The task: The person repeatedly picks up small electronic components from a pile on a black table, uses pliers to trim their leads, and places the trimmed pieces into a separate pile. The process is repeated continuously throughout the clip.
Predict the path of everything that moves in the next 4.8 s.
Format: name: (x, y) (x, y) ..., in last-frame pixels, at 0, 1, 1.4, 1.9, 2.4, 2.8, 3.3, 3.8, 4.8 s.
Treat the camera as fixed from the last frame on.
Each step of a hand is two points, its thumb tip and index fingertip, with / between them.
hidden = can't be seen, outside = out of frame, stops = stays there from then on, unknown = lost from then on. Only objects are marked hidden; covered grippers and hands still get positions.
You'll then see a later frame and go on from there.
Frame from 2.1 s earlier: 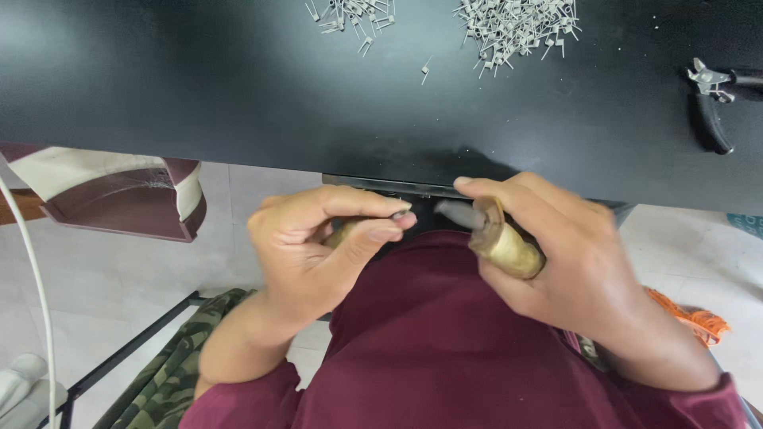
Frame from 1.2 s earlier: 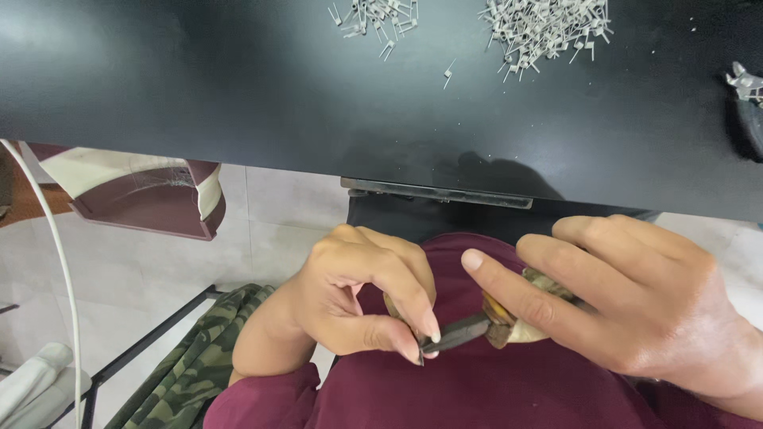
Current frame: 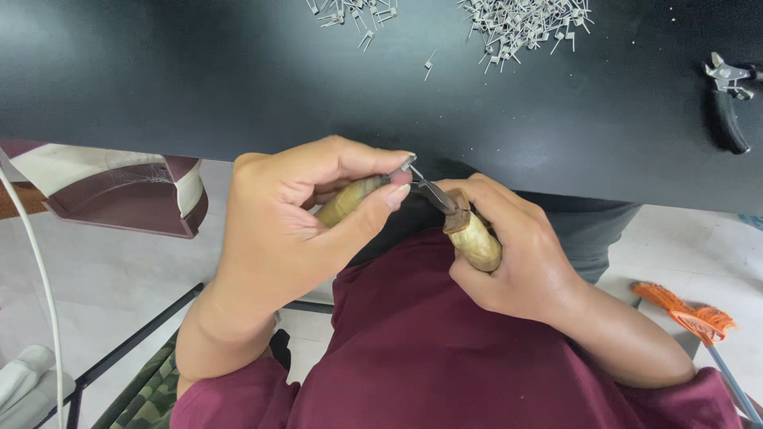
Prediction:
flat-nose pliers with tape-wrapped handles: (466, 231) (459, 240) (454, 246) (459, 258) (482, 282) (462, 279) (455, 272) (453, 267) (600, 148)
thin metal tool with tape-wrapped handle: (355, 198) (325, 209) (325, 208) (336, 226) (336, 239) (337, 250) (334, 244) (347, 234) (378, 220)
black-handled wire cutters: (732, 92) (732, 92) (732, 92) (732, 92) (732, 92) (732, 92) (732, 92) (732, 92) outside
small gray two-lead component: (409, 164) (406, 181) (402, 182) (402, 193) (420, 269) (418, 227) (413, 217) (423, 211) (461, 205)
left hand: (401, 185)/(405, 169) (386, 184)/(402, 184) (386, 180)/(392, 187) (384, 198)/(387, 198) (403, 274)/(408, 261) (403, 235)/(399, 242) (398, 222)/(393, 233) (411, 217)/(401, 223) (448, 205)/(446, 204)
right hand: (467, 249)/(433, 194) (460, 257)/(418, 202) (450, 271)/(423, 242) (455, 284)/(402, 236) (467, 290)/(419, 237) (461, 287)/(424, 230) (456, 283)/(420, 223) (457, 277)/(419, 220) outside/(755, 112)

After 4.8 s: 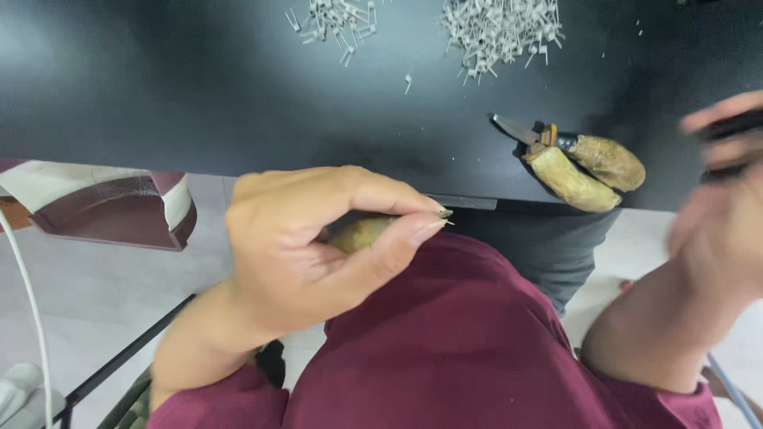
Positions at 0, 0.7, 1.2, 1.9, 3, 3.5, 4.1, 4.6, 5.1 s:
thin metal tool with tape-wrapped handle: (364, 232) (390, 245) (388, 251) (385, 247) (380, 250) (387, 247) (369, 221) (354, 207) (352, 199)
black-handled wire cutters: (733, 145) (482, 254) (477, 255) (471, 253) (472, 256) (482, 254) (479, 218) (624, 117) (654, 87)
small gray two-lead component: (445, 216) (445, 232) (445, 236) (442, 230) (441, 236) (447, 231) (451, 206) (424, 209) (389, 153)
left hand: (431, 216)/(430, 214) (431, 238)/(431, 219) (431, 240)/(430, 223) (427, 238)/(426, 225) (426, 243)/(424, 229) (431, 236)/(431, 223) (432, 205)/(436, 202) (427, 201)/(412, 228) (395, 143)/(384, 164)
right hand: (760, 140)/(726, 116) (478, 284)/(422, 176) (465, 285)/(423, 178) (456, 276)/(421, 175) (461, 279)/(417, 175) (461, 272)/(422, 168) (488, 241)/(437, 146) (649, 116)/(635, 104) (634, 91)/(654, 62)

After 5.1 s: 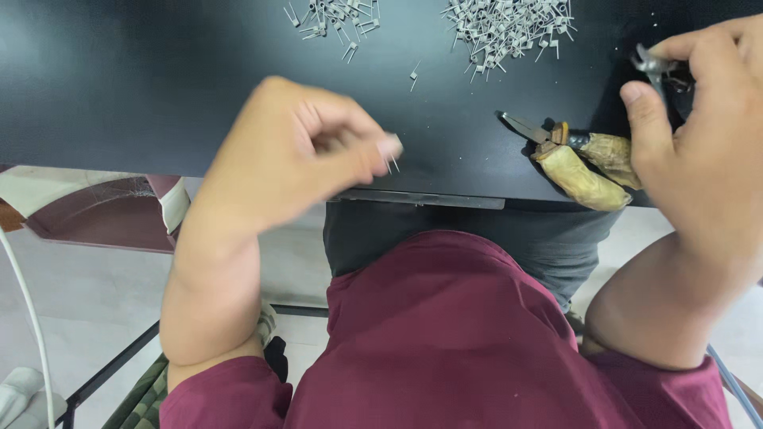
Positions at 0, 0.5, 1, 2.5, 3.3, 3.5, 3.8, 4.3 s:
flat-nose pliers with tape-wrapped handles: (581, 158) (581, 158) (581, 158) (475, 237) (463, 246) (456, 250) (465, 250) (467, 247)
thin metal tool with tape-wrapped handle: (355, 206) (353, 197) (351, 188) (359, 210) (347, 211) (341, 201) (342, 210) (344, 225)
small gray two-lead component: (414, 76) (414, 76) (418, 144) (414, 175) (408, 183) (401, 179) (403, 184) (401, 203)
left hand: (397, 146)/(386, 167) (334, 79)/(362, 88) (395, 166)/(400, 118) (411, 206)/(412, 175) (396, 198)/(409, 174) (385, 190)/(401, 182) (381, 189)/(403, 180) (390, 213)/(400, 191)
right hand: (642, 88)/(663, 59) (413, 91)/(426, 82) (421, 138)/(442, 115) (470, 254)/(446, 207) (463, 268)/(435, 211) (460, 272)/(423, 223) (467, 275)/(429, 221) (474, 265)/(432, 225)

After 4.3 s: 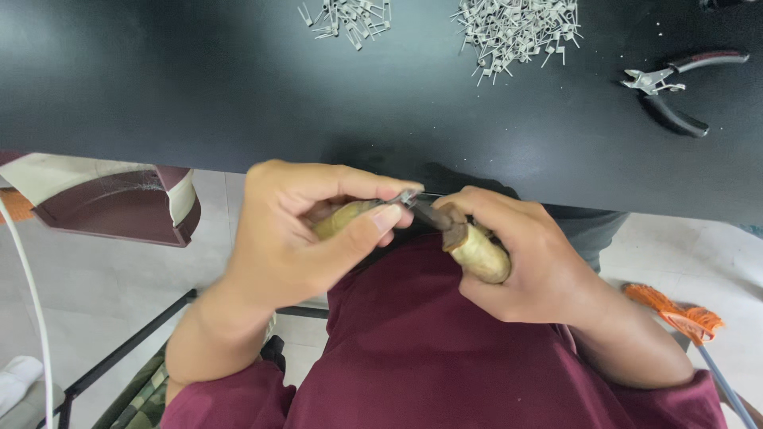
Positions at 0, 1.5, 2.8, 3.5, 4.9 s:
flat-nose pliers with tape-wrapped handles: (470, 244) (503, 264) (494, 324) (466, 215) (468, 233)
thin metal tool with tape-wrapped handle: (349, 217) hidden (374, 288) (351, 170) (324, 193)
small gray two-lead component: (407, 195) (401, 278) hidden (413, 133) (411, 158)
left hand: (396, 205)/(406, 185) (400, 278)/(397, 249) (413, 343)/(415, 332) (405, 157)/(409, 131) (394, 161)/(405, 163)
right hand: (476, 263)/(436, 222) (477, 277)/(483, 210) (484, 315)/(472, 269) (462, 237)/(436, 186) (457, 252)/(418, 201)

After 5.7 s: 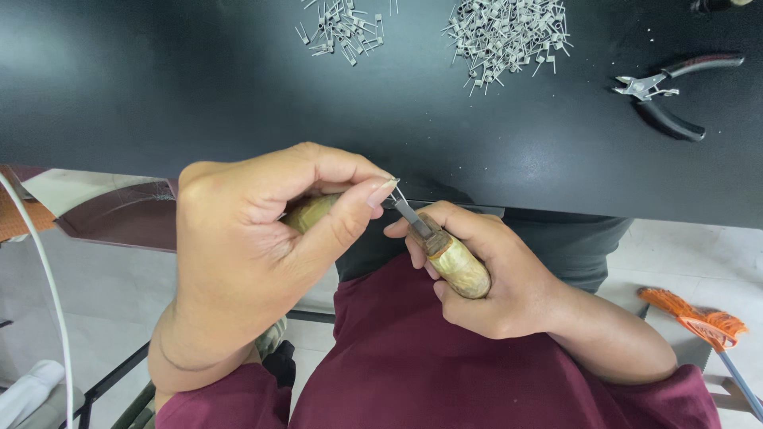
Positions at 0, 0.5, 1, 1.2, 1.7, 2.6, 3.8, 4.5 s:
flat-nose pliers with tape-wrapped handles: (451, 256) (460, 279) (460, 271) (458, 271) (447, 257) (460, 267) hidden (580, 169)
thin metal tool with tape-wrapped handle: (317, 212) (319, 230) (321, 249) (324, 237) (322, 235) (319, 230) hidden hidden
black-handled wire cutters: (666, 92) (666, 92) (666, 92) (666, 92) (666, 92) (666, 92) (618, 187) (427, 229)
small gray two-lead component: (395, 185) (398, 222) (403, 222) (399, 214) (399, 209) (396, 211) (407, 219) (392, 202)
left hand: (379, 182)/(379, 188) (382, 239)/(376, 218) (387, 227)/(390, 230) (388, 214)/(384, 225) (384, 214)/(377, 225) (386, 206)/(378, 226) (392, 223)/(397, 214) (377, 211)/(386, 197)
right hand: (442, 284)/(391, 237) (452, 299)/(419, 279) (439, 273)/(425, 224) (448, 279)/(423, 226) (442, 256)/(422, 208) (465, 283)/(430, 219) (594, 189)/(547, 145) (416, 253)/(381, 147)

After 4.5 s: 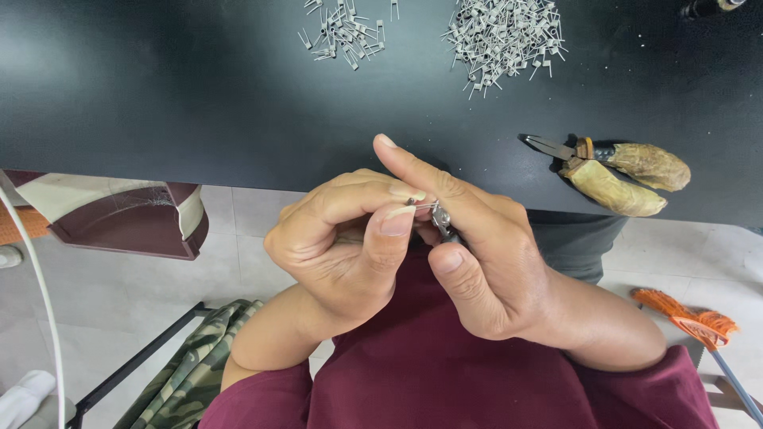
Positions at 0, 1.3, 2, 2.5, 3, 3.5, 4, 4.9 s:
thin metal tool with tape-wrapped handle: hidden hidden hidden hidden hidden (358, 200) (371, 208) (395, 225)
black-handled wire cutters: (447, 230) (444, 234) (442, 238) (436, 216) (629, 85) (670, 84) (704, 83) (704, 83)
small gray two-lead component: (414, 203) (413, 210) (411, 214) (407, 193) (427, 216) (424, 207) hidden hidden
small gray two-lead component: hidden hidden hidden hidden hidden hidden (497, 87) (456, 191)
left hand: (400, 211)/(406, 198) (398, 215)/(406, 207) (396, 222)/(403, 211) (390, 204)/(400, 197) (417, 201)/(424, 222) (425, 202)/(413, 214) (355, 91)/(345, 49) (448, 221)/(444, 169)
right hand: (443, 255)/(399, 147) (437, 247)/(395, 150) (437, 256)/(395, 156) (435, 233)/(391, 153) (596, 85)/(616, 73) (639, 86)/(653, 59) (505, 87)/(505, 89) (449, 197)/(468, 190)

